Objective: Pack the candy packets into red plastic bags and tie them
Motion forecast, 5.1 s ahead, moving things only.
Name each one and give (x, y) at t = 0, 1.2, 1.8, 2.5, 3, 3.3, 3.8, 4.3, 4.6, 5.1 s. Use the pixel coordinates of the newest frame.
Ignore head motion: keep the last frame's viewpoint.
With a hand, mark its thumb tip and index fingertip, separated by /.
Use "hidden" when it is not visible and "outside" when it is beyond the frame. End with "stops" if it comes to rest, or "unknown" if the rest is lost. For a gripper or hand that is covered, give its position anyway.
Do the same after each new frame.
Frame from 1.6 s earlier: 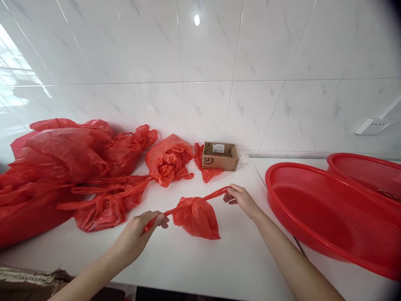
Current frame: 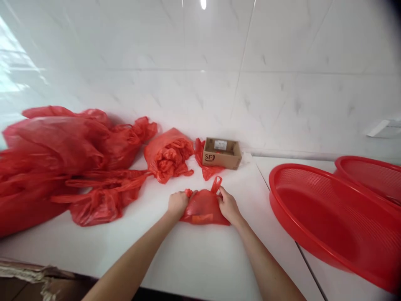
red plastic bag: (204, 207) (205, 211) (208, 211) (203, 212) (203, 211) (201, 210) (196, 206) (200, 205) (157, 212) (93, 216)
left hand: (196, 190)/(187, 199) (191, 201)/(196, 200) (191, 195)/(192, 201) (187, 200)/(190, 200) (189, 196)/(191, 195) (190, 192)/(191, 192) (176, 194)/(177, 189) (198, 192)/(199, 184) (165, 201)/(163, 203) (88, 203)/(102, 195)
right hand: (218, 196)/(213, 190) (213, 197)/(211, 198) (215, 196)/(214, 199) (210, 188)/(210, 187) (207, 187)/(209, 189) (210, 186)/(210, 186) (216, 185)/(214, 185) (217, 179)/(216, 178) (216, 178)/(215, 178) (212, 182)/(212, 182)

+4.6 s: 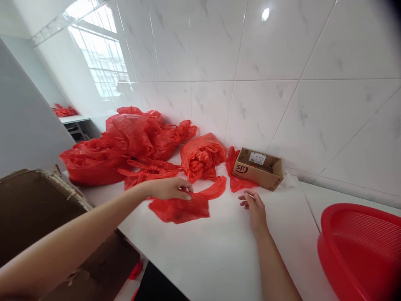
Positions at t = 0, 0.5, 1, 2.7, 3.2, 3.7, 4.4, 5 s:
red plastic bag: (180, 207) (135, 192) (152, 183) (146, 184) stops
red plastic basket: hidden hidden hidden hidden outside (363, 284) (313, 252) (360, 245)
left hand: (190, 198)/(188, 199) (136, 180)/(145, 177) (157, 172)/(165, 173) (218, 222)/(221, 222) unknown

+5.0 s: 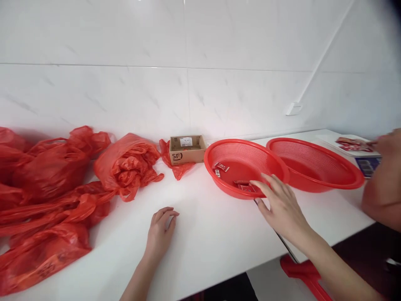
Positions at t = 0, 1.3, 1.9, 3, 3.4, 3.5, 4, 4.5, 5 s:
red plastic bag: hidden (188, 219) (208, 227) (189, 222) (188, 226) (186, 226) (173, 218) (168, 225) (173, 223)
left hand: (173, 217)/(177, 215) (179, 212)/(176, 193) (191, 223)/(195, 202) (170, 208)/(167, 210) (170, 210)/(165, 205) (180, 217)/(180, 210) (130, 243)/(139, 222) (151, 236)/(149, 236) (152, 242)/(149, 210)
right hand: (258, 196)/(250, 184) (217, 216)/(214, 220) (232, 213)/(229, 212) (211, 208)/(204, 207) (204, 201)/(203, 200) (201, 203)/(200, 202) (215, 207)/(210, 207) (206, 206)/(192, 202) (205, 203)/(200, 199)

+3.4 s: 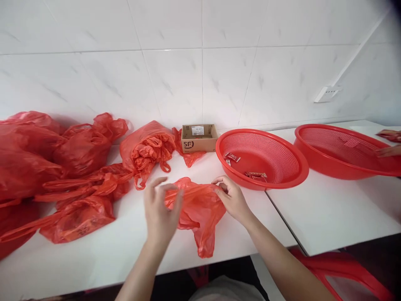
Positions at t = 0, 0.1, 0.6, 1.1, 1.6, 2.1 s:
red plastic bag: (197, 209) (196, 208) (183, 201) (179, 206) (184, 204) (180, 247)
left hand: (181, 192)/(177, 188) (191, 200)/(190, 193) (146, 217)/(154, 201) (164, 213)/(162, 213) (165, 219)/(162, 190) (183, 206)/(181, 215)
right hand: (214, 187)/(212, 187) (211, 189)/(210, 188) (224, 194)/(219, 194) (216, 193)/(202, 188) (215, 190)/(210, 185) (226, 181)/(215, 177)

